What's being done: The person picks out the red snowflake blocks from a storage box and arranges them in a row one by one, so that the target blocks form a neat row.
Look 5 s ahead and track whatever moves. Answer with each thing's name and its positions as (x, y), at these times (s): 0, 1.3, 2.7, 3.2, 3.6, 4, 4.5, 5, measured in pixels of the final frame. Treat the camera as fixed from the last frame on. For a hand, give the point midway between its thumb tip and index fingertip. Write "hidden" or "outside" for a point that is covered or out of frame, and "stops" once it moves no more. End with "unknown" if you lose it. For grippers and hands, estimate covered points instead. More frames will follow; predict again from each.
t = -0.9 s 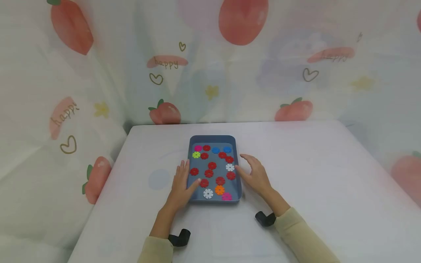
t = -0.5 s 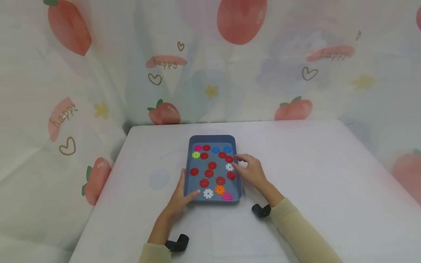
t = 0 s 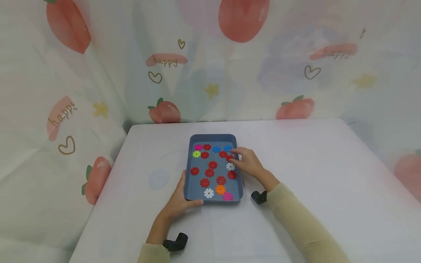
red snowflake block: (230, 158) (229, 158) (229, 159) (229, 159) (229, 158) (226, 156) (232, 142) (243, 143)
right hand: (237, 156) (237, 160) (237, 158) (236, 158) (235, 155) (232, 151) (241, 139) (253, 141)

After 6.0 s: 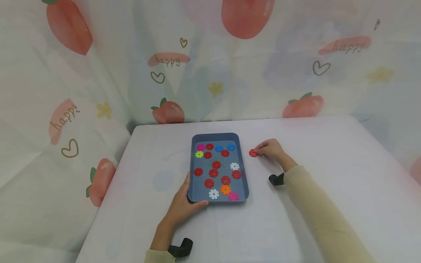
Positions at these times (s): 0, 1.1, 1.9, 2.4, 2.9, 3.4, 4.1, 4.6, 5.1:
right hand: (263, 150) (263, 152) (262, 150) (249, 150) (240, 163) (239, 172) (239, 175) stops

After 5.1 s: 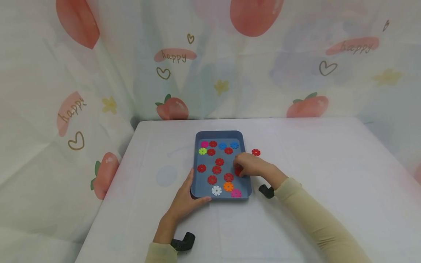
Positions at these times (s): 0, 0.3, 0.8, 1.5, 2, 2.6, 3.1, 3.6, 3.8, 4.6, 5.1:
red snowflake block: (239, 171) (239, 171) (239, 171) (237, 171) (247, 155) (265, 152) stops
right hand: (243, 174) (244, 173) (243, 172) (243, 168) (254, 154) (273, 150) (275, 152) (274, 151) (273, 150) (273, 151) (260, 141)

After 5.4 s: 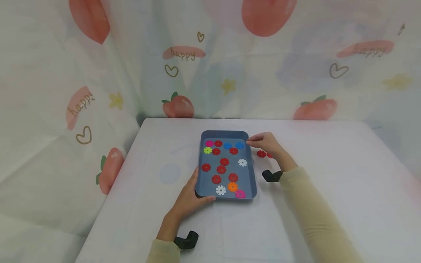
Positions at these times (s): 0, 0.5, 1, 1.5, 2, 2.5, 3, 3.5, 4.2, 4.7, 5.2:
red snowflake block: (234, 150) (234, 150) (232, 150) (233, 150) (232, 150) (232, 151) (232, 147) (240, 144) (262, 145) (276, 148) (281, 153)
right hand: (255, 142) (243, 143) (239, 147) (239, 148) (239, 149) (240, 149) (238, 146) (247, 143) (270, 144) (286, 147) (291, 151)

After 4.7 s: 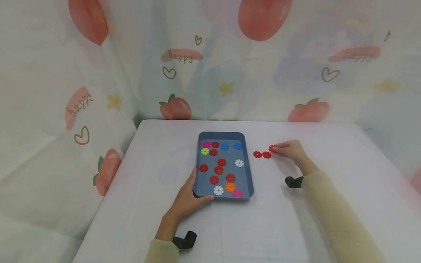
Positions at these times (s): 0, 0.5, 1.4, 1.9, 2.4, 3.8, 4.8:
right hand: (281, 147) (286, 152) (286, 154) (286, 155) (286, 154) (239, 146) (227, 160)

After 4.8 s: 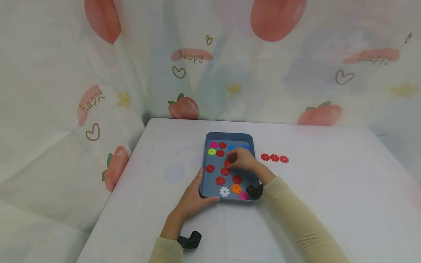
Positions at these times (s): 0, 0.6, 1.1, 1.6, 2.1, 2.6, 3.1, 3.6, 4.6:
red snowflake block: (228, 163) (228, 163) (228, 163) (229, 163) (229, 163) (230, 160) (240, 150) (256, 149) (286, 154)
right hand: (234, 161) (234, 162) (234, 162) (234, 162) (235, 162) (236, 159) (246, 149) (262, 148) (294, 153)

